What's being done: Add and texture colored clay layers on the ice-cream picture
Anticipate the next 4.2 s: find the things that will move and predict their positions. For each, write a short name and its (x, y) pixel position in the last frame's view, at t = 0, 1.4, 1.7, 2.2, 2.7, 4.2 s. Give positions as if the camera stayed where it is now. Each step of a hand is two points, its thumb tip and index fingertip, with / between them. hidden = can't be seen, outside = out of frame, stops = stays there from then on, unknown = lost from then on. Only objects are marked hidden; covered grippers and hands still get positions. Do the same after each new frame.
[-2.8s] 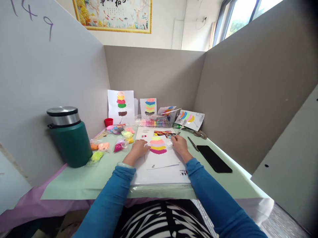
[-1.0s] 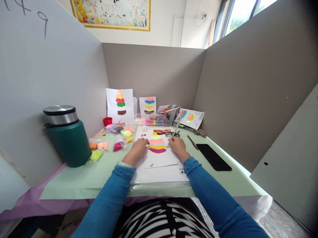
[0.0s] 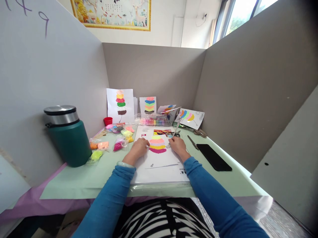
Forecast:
metal fork: (175, 132) (175, 133) (175, 133) (175, 133) (175, 133) (156, 134)
right hand: (170, 139)/(170, 142) (171, 139)/(170, 142) (171, 139)/(170, 142) (171, 139)/(171, 142) (170, 139)/(171, 142) (152, 141)/(153, 144)

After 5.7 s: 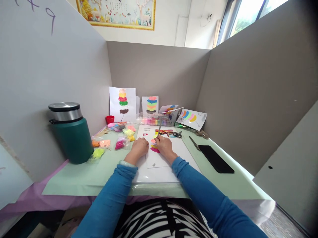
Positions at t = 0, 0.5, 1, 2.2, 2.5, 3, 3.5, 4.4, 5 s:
metal fork: (159, 132) (167, 134) (166, 135) (169, 134) (169, 134) (177, 132) (176, 136) (177, 136) (181, 135)
left hand: (147, 145)/(148, 147) (147, 145)/(148, 147) (147, 145)/(147, 143) (158, 153)/(147, 147) stops
right hand: (155, 139)/(155, 141) (163, 138)/(162, 140) (161, 142)/(161, 145) (165, 140)/(166, 140) (165, 140)/(166, 140) (170, 138)/(171, 137) (170, 139)/(169, 142) (172, 140)/(170, 142) (177, 138)/(175, 141)

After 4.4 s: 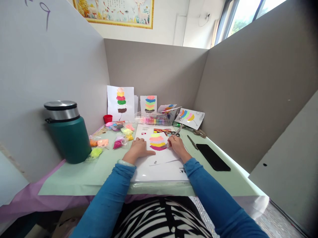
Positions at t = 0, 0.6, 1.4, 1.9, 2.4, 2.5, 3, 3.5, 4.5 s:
metal fork: (175, 135) (179, 134) (169, 135) (166, 136) (168, 135) (168, 135) (174, 135) (170, 135) (179, 135)
right hand: (170, 139)/(168, 141) (176, 138)/(173, 140) (164, 138)/(162, 141) (160, 139)/(159, 143) (163, 139)/(162, 144) (164, 139)/(163, 144) (168, 139)/(168, 144) (164, 140)/(163, 143) (175, 138)/(173, 141)

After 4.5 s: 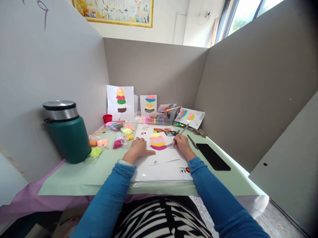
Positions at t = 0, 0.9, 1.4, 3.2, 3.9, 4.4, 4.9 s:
left hand: (155, 152)/(146, 147) (155, 152)/(146, 146) (153, 145)/(148, 142) (149, 137)/(149, 132) (145, 131)/(143, 136) (145, 132)/(144, 136) (144, 135)/(144, 137)
right hand: (175, 138)/(173, 140) (176, 137)/(174, 140) (176, 134)/(175, 137) (170, 134)/(167, 137) (171, 134)/(169, 136) stops

